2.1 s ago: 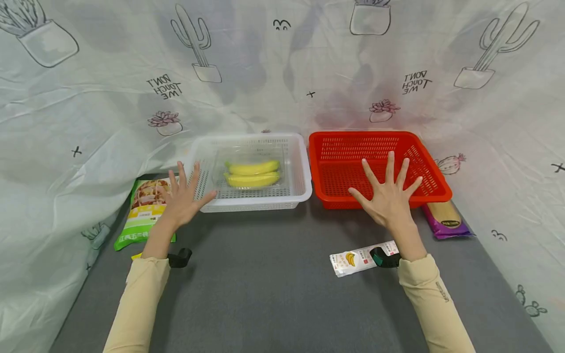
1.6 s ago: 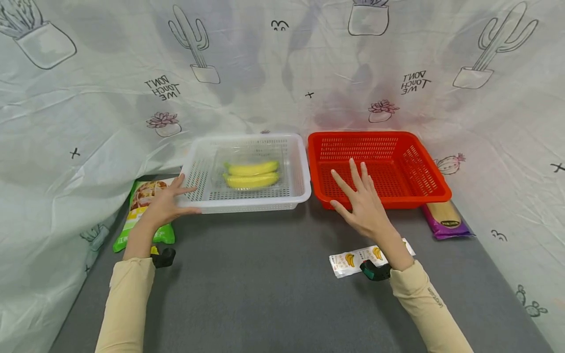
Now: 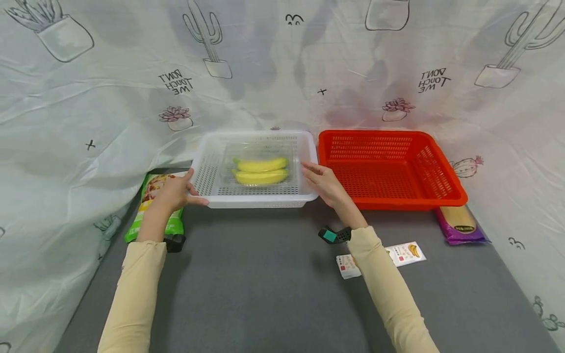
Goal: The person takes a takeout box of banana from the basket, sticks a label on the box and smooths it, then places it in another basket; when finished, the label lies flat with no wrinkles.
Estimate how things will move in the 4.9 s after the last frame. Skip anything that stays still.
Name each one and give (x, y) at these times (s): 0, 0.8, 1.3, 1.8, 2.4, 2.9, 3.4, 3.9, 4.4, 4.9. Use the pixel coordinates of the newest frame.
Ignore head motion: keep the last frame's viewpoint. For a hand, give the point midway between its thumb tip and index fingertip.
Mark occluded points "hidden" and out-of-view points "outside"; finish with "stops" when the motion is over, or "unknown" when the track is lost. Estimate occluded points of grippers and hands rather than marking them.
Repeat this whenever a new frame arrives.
clear plastic box of bananas: (260, 167) (260, 167) (262, 167) (260, 168) (260, 164) (259, 155) (257, 159) (258, 155) (261, 158) (260, 170)
right hand: (299, 166) (279, 164) (277, 160) (272, 169) (271, 169) (276, 168) (277, 172) (284, 174) (286, 180) (289, 195)

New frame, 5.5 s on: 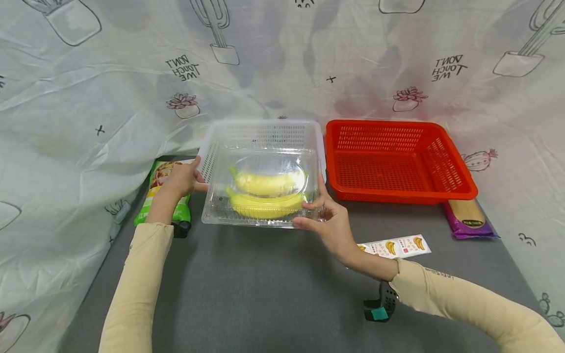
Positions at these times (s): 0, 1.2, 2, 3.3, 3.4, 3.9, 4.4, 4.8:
clear plastic box of bananas: (264, 187) (269, 238) (258, 234) (252, 233) stops
left hand: (200, 172) (203, 174) (203, 173) (267, 235) (292, 252) (343, 281) (346, 276) (345, 277)
right hand: (296, 217) (296, 268) (282, 261) (308, 250) (324, 245) (361, 246) (368, 247) (366, 250)

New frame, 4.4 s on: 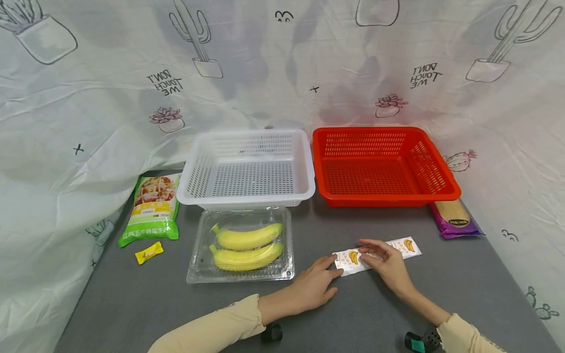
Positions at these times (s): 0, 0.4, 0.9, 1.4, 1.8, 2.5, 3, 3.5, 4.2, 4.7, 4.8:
banana sticker label: (348, 260) (348, 260) (348, 260) (349, 260) (349, 259) (351, 256) (349, 251) (345, 254) (344, 246) (348, 234) (348, 233)
left hand: (339, 283) (338, 283) (339, 283) (339, 284) (340, 284) (341, 286) (346, 281) (347, 281) (348, 283) (340, 276) (332, 269)
right hand: (359, 252) (357, 255) (354, 257) (356, 260) (354, 261) (360, 264) (353, 253) (348, 253) (350, 245) (353, 238) (353, 236)

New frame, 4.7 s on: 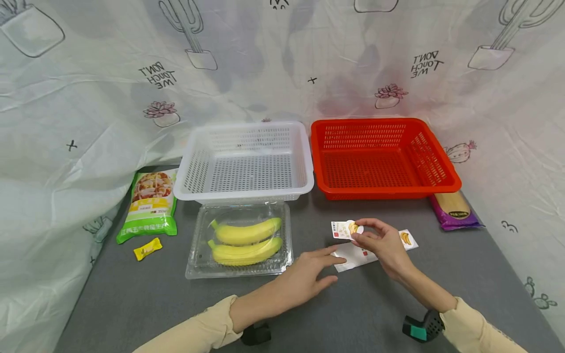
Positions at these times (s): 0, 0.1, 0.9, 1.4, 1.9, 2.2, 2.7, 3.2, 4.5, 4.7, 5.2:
banana sticker label: (347, 229) (347, 228) (341, 222) (324, 216) (299, 216) (283, 217) (262, 219) (250, 232) (247, 235) stops
left hand: (339, 271) (331, 264) (208, 253) (199, 261) stops
right hand: (352, 233) (352, 231) (345, 225) (328, 219) (302, 218) (286, 220) (264, 220) (252, 229) (238, 235) (236, 222) (236, 224)

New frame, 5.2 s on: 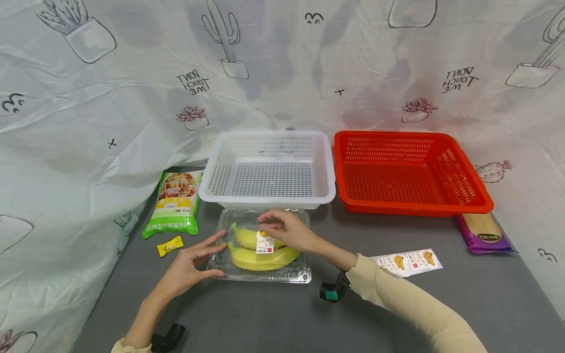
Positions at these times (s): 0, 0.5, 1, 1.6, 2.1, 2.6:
clear plastic box of bananas: (260, 246) (260, 246) (260, 246) (262, 246) (279, 242) (303, 210)
banana sticker label: (265, 240) (266, 239) (266, 239) (267, 241) (282, 232) (307, 199)
left hand: (222, 262) (221, 262) (226, 255) (224, 260) (231, 254) (255, 221)
right hand: (257, 228) (270, 249) (395, 201) (469, 213) stops

